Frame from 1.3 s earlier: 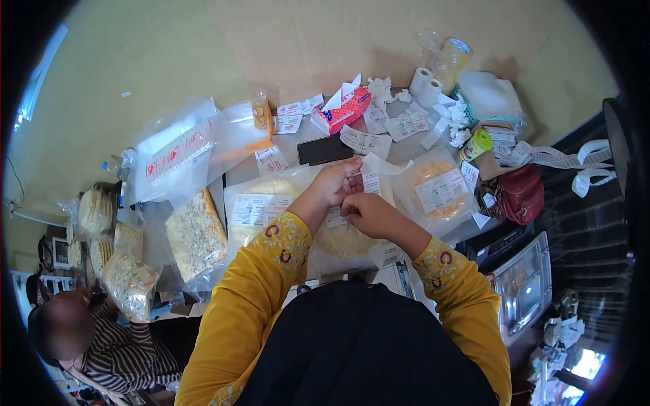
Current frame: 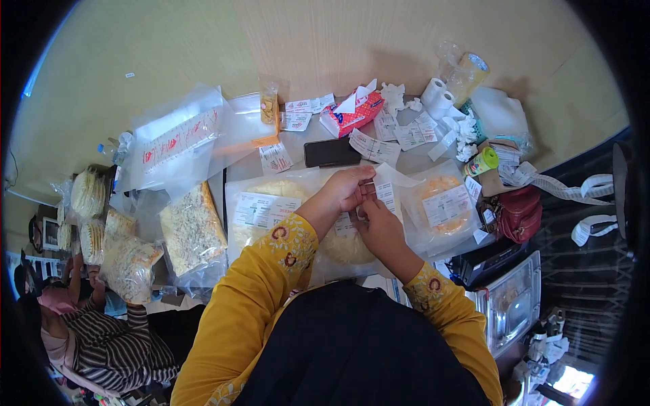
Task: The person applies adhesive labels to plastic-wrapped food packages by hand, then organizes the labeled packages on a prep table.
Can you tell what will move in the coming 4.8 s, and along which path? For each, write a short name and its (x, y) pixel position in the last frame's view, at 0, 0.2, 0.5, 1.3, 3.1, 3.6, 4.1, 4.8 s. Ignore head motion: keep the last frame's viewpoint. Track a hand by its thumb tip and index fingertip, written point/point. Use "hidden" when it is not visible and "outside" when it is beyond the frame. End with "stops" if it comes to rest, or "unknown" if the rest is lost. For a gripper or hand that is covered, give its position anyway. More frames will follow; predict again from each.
clear plastic bag with white label: (347, 221) (356, 218) (356, 220) (347, 214) (188, 363) hidden hidden (214, 358)
long white label strip: (386, 199) (384, 205) (377, 230) hidden hidden hidden hidden hidden
left hand: (372, 169)/(376, 168) (371, 171)/(376, 169) (372, 173)/(376, 171) (285, 222)/(310, 208) unknown
right hand: (360, 221)/(364, 214) (377, 213)/(385, 205) (388, 211)/(394, 205) (384, 193)/(376, 169) (175, 351)/(172, 353) unknown

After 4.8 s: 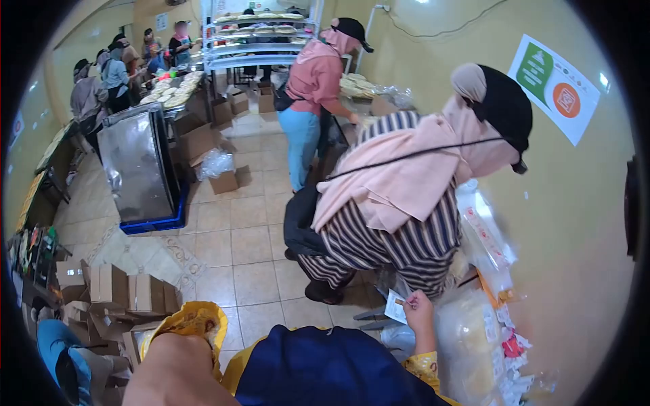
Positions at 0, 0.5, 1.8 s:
clear plastic bag with white label: (395, 304) (383, 323) hidden
right hand: (405, 305)/(410, 303) (390, 318)/(396, 316) (382, 342)/(386, 338)

